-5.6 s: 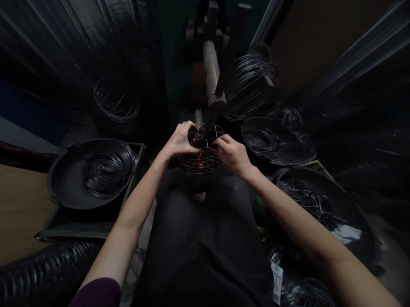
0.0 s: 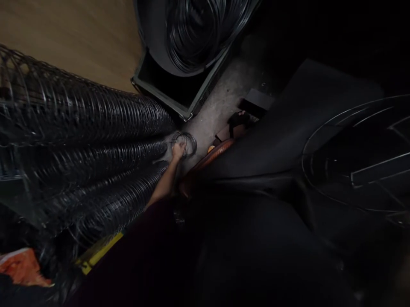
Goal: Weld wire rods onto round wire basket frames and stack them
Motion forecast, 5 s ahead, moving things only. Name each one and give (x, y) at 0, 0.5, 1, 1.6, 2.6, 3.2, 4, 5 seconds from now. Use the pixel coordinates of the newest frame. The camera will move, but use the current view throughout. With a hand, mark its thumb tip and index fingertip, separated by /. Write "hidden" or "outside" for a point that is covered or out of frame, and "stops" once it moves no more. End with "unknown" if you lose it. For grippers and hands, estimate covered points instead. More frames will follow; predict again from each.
round wire basket frame: hidden hidden (386, 154) outside hidden outside outside outside
wire ring: hidden hidden hidden hidden hidden (409, 152) outside outside

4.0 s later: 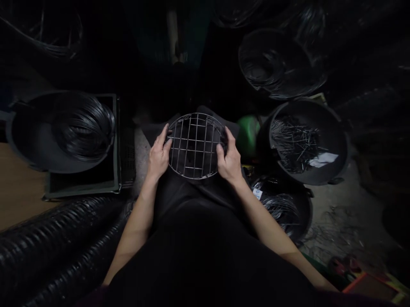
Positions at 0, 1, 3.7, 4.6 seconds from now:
right hand: (219, 142)/(224, 123) (228, 129)/(224, 122) (208, 161)/(206, 168) (229, 151)/(228, 143)

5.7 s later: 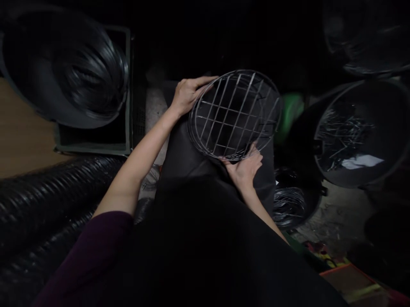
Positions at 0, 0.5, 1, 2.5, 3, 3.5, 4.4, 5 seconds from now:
round wire basket frame: (234, 117) (237, 120) (234, 118) hidden (254, 78) (233, 95) (237, 88) (266, 8)
short wire rods: hidden hidden hidden hidden (316, 135) (296, 127) (229, 99) (247, 38)
left hand: (213, 88)/(217, 81) (219, 82)/(218, 71) (222, 83)/(225, 76) unknown
right hand: (218, 155)/(253, 144) (275, 135)/(272, 124) (259, 139)/(264, 125) (310, 120)/(315, 118) (317, 133)/(321, 131) unknown

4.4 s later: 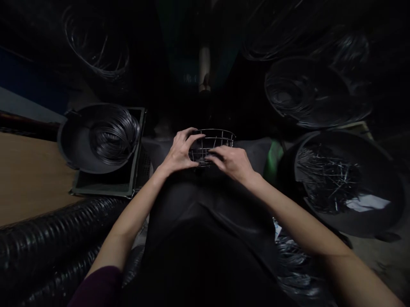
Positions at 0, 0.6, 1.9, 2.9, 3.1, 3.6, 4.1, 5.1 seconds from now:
round wire basket frame: (210, 148) (210, 119) (207, 113) (206, 113) (207, 110) (206, 105) (202, 98) (205, 122)
short wire rods: (208, 154) (206, 126) (207, 115) (213, 104) hidden hidden hidden hidden
left hand: (201, 164)/(203, 137) (197, 136)/(199, 103) (197, 129)/(199, 97) (201, 121)/(197, 89) (200, 115)/(195, 84) (200, 111)/(189, 70) (195, 100)/(176, 52) (198, 136)/(199, 109)
right hand: (208, 157)/(207, 152) (212, 135)/(204, 127) (212, 124)/(204, 117) (216, 115)/(214, 107) (223, 106)/(227, 107) (219, 98)/(227, 100) (219, 84)/(225, 86) (206, 129)/(207, 129)

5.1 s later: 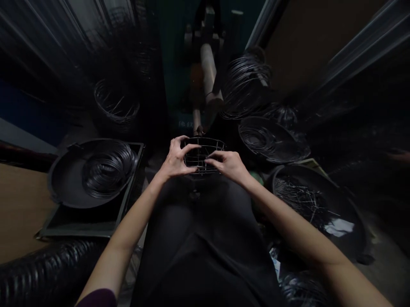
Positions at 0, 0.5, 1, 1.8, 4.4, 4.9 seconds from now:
round wire basket frame: (202, 156) (204, 153) (203, 149) (198, 142) hidden (229, 173)
left hand: (197, 167)/(198, 147) (197, 162)/(196, 142) (197, 155)/(196, 135) (196, 139)/(193, 121) unknown
right hand: (204, 161)/(205, 161) (207, 160)/(201, 156) (207, 152)/(201, 147) (211, 136)/(211, 134) (256, 192)/(253, 190) (222, 179)/(220, 179)

